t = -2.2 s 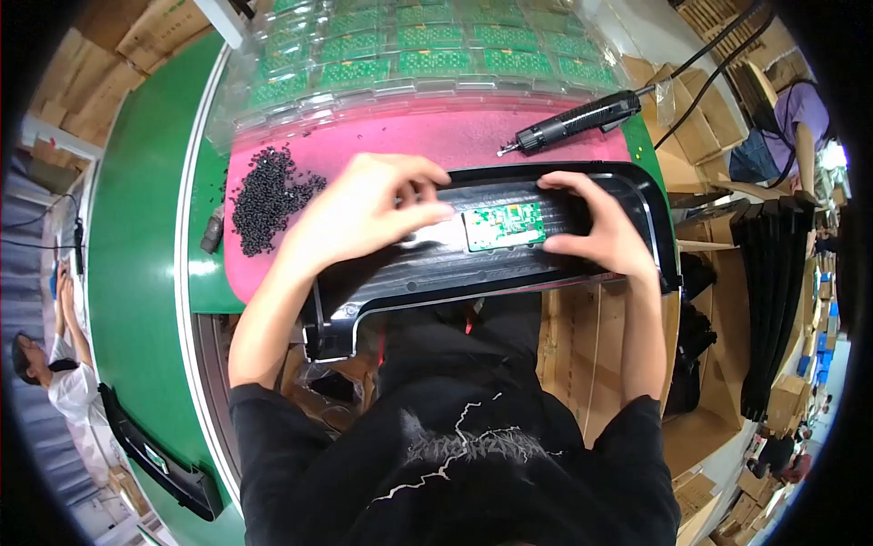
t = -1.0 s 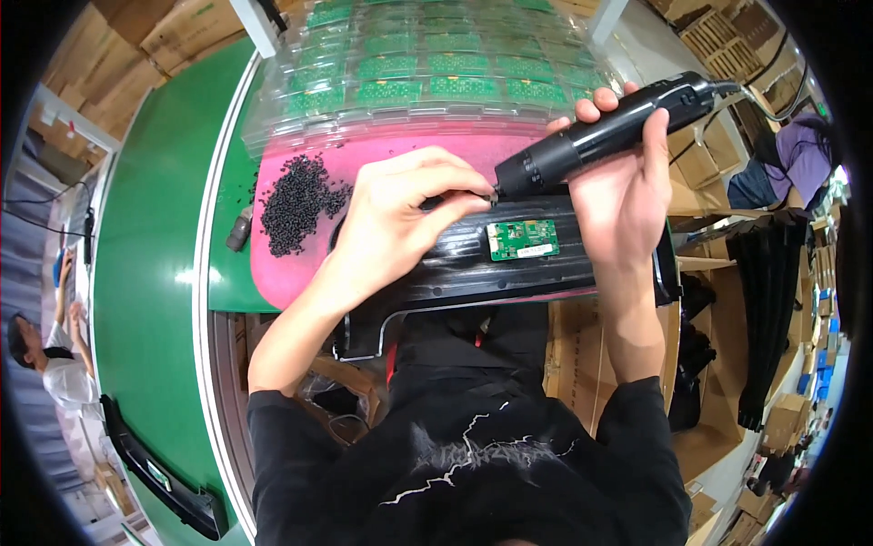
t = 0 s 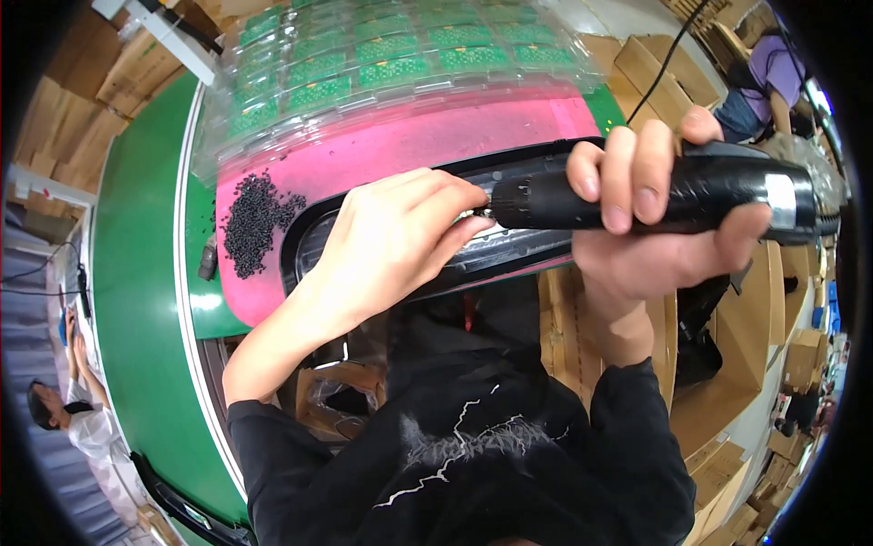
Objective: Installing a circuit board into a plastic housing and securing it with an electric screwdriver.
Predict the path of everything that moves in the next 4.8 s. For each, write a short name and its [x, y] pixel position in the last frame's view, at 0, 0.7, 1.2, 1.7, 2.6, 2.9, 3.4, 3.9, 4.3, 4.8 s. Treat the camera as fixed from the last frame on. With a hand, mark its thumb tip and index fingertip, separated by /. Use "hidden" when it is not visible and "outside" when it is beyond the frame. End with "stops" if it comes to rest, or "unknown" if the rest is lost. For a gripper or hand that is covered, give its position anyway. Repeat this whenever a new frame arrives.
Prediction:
black electric screwdriver: [648, 194] [593, 137] [574, 106] [493, 103] [552, 123] [570, 126] [575, 146] [622, 155] [542, 193] [533, 189]
left hand: [473, 227]/[474, 195] [443, 239]/[441, 228] [433, 239]/[440, 223] [406, 241]/[413, 236] [384, 195]/[382, 191] [380, 190]/[379, 191] [392, 207]/[391, 208] [422, 222]/[427, 214] [429, 227]/[433, 213] [431, 221]/[434, 209]
right hand: [778, 244]/[697, 116] [601, 121]/[577, 106] [532, 103]/[524, 95] [476, 133]/[473, 83] [568, 111]/[518, 104] [591, 121]/[537, 100] [586, 153]/[525, 103] [717, 224]/[601, 118] [727, 249]/[622, 116] [725, 274]/[611, 124]

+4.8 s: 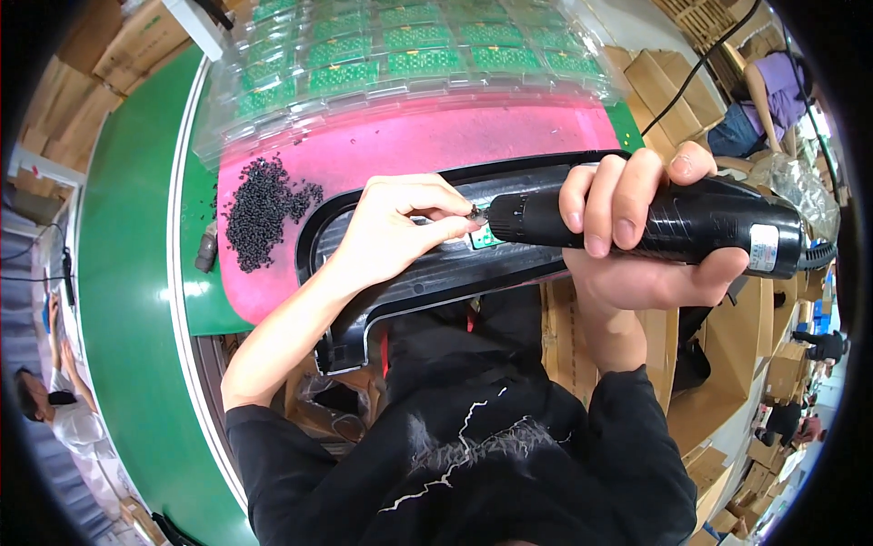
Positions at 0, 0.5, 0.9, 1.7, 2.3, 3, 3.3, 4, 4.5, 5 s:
black electric screwdriver: [641, 221] [611, 177] [572, 147] [436, 100] [530, 142] [664, 214] [646, 183] [639, 180] [639, 224] [594, 191]
left hand: [471, 225]/[474, 213] [452, 214]/[459, 209] [447, 197]/[431, 206] [418, 202]/[411, 209] [415, 214]/[409, 212] [465, 246]/[457, 233] [466, 245]/[457, 232] [466, 236]/[460, 227] [473, 243]/[468, 233] [456, 247]/[464, 215]
right hand: [757, 302]/[693, 166] [662, 192]/[583, 125] [515, 155]/[514, 123] [433, 138]/[448, 113] [563, 178]/[528, 135] [739, 258]/[668, 159] [669, 183]/[621, 150] [641, 193]/[597, 153] [739, 298]/[660, 180] [597, 216]/[542, 166]

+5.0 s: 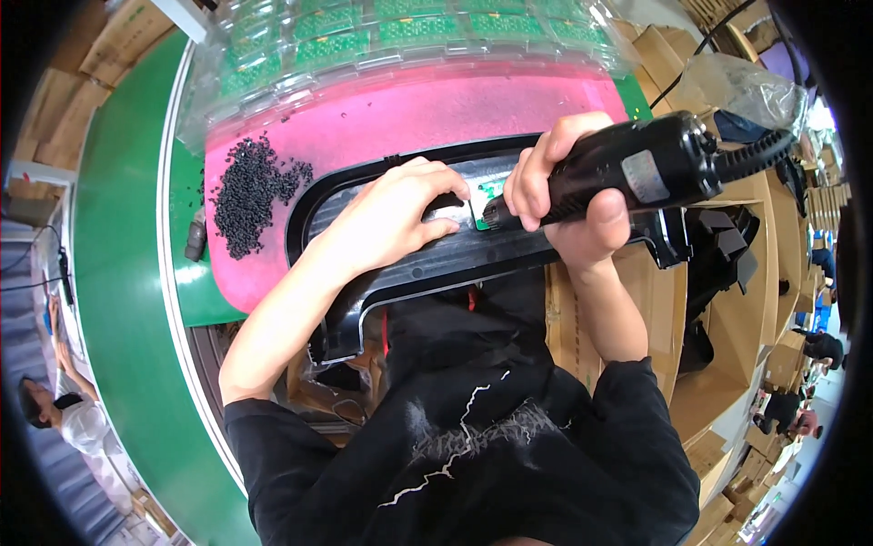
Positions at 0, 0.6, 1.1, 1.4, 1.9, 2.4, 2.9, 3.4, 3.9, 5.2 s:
black electric screwdriver: [607, 171] [494, 146] [502, 111] [566, 83] [574, 88] stops
black plastic housing: [477, 222] [477, 222] [469, 171] [470, 162] outside hidden hidden hidden hidden hidden
green circuit board: [491, 202] [479, 190] [472, 183] [466, 176] hidden hidden hidden hidden hidden hidden
black plastic housing: [731, 275] [731, 275] [731, 275] [731, 275] [731, 275] [694, 259] [755, 301] [633, 256] [525, 197] [583, 185]
left hand: [455, 227]/[463, 193] [309, 201]/[321, 188] [298, 303]/[304, 312] [283, 264]/[289, 270] [189, 288]/[199, 286] [140, 298]/[151, 289] [147, 278]/[155, 267] [300, 243]/[320, 220] [301, 276]/[314, 297] outside
right hand: [616, 204]/[551, 143] [479, 203]/[476, 162] [516, 73]/[499, 103] [588, 83]/[585, 75] [757, 317]/[769, 327] [660, 302]/[668, 294] [743, 303]/[751, 301] [546, 303]/[546, 283] [462, 246]/[464, 216] outside

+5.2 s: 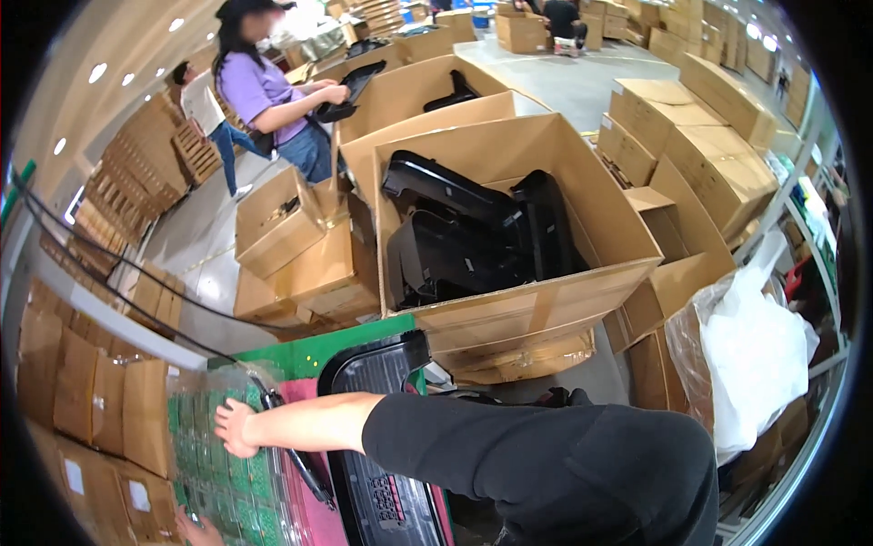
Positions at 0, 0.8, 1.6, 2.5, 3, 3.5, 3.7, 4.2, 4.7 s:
left hand: [200, 515]/[179, 505] [179, 500]/[174, 505] [190, 491]/[170, 494] [191, 495]/[172, 509] [187, 493]/[181, 504] [184, 500]/[174, 510] [175, 509]/[168, 511] [210, 542]/[193, 541] [206, 526]/[183, 502]

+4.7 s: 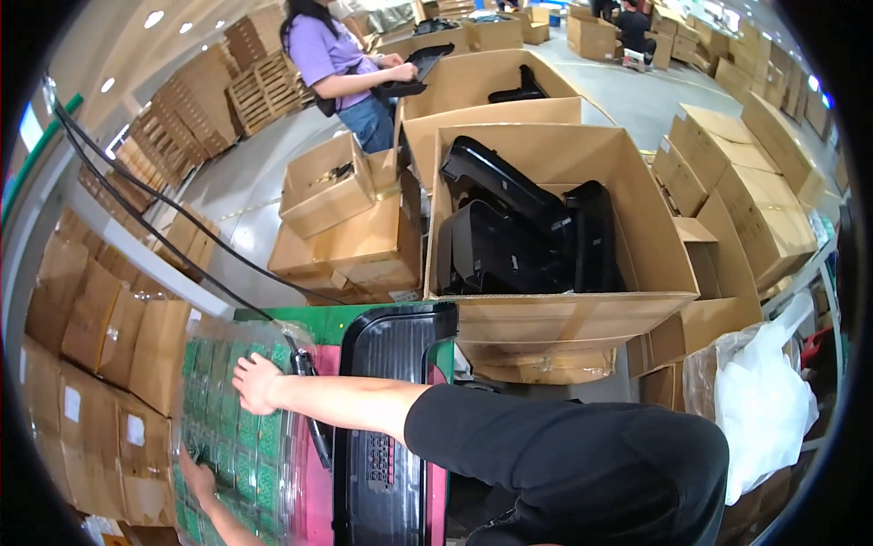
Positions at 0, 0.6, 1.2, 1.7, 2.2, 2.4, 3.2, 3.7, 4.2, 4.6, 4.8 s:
green circuit board: hidden hidden hidden [230, 544] outside outside [417, 507] [379, 460] [377, 457] [381, 463] [373, 465]
left hand: [196, 472]/[179, 445] [199, 468]/[186, 437] [175, 467]/[152, 448] outside/[172, 532] outside outside [431, 543]/[389, 532] [395, 490]/[361, 481] [393, 489]/[358, 479] [331, 542]/[299, 535] outside
right hand: [241, 403]/[238, 383] [241, 404]/[239, 386] [241, 404]/[239, 385] [238, 475]/[197, 444] outside outside/[224, 544] [444, 488]/[386, 477] [402, 436]/[363, 430] [395, 435]/[358, 429] [406, 451]/[346, 435] [381, 450]/[325, 422]

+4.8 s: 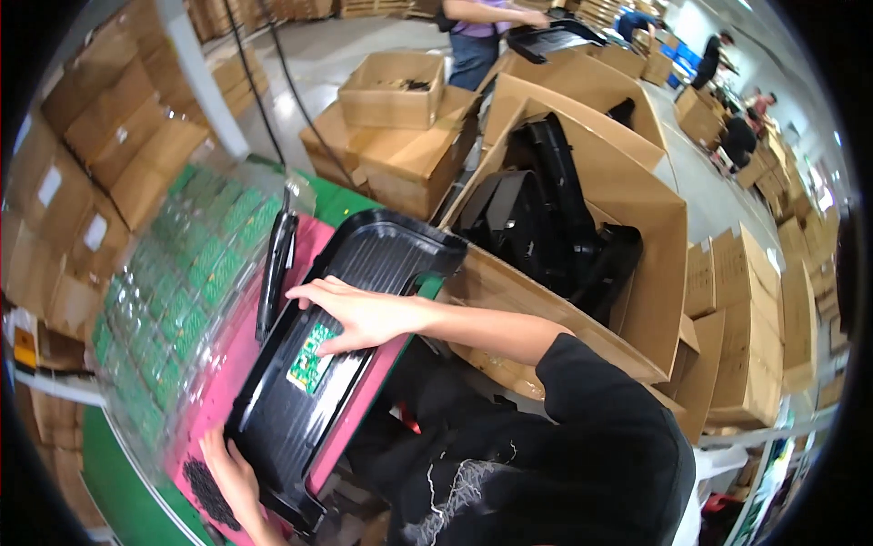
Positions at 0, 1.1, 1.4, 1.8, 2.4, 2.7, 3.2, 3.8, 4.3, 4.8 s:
black electric screwdriver: [276, 276] [210, 303] [195, 338] [209, 373] [316, 355] [330, 387] [268, 363] [280, 292] [266, 291] [257, 399]
black plastic housing: [325, 352] [310, 393] stops
green circuit board: [312, 358] [309, 379] stops
left hand: [228, 441]/[217, 423] [197, 483]/[192, 477] [196, 469]/[194, 467] [212, 450]/[216, 452] [271, 450]/[266, 448] [316, 469]/[322, 467] [260, 413]/[255, 407] [305, 410]/[300, 403] [304, 411]/[300, 403] [295, 413]/[283, 406]
right hand: [328, 347]/[291, 291] [191, 317]/[192, 290] [160, 343]/[170, 346] [179, 398]/[179, 401] [278, 459]/[232, 433] [380, 443]/[269, 448] [304, 342]/[244, 337] [258, 295]/[255, 290] [242, 315]/[242, 307] [331, 366]/[244, 366]

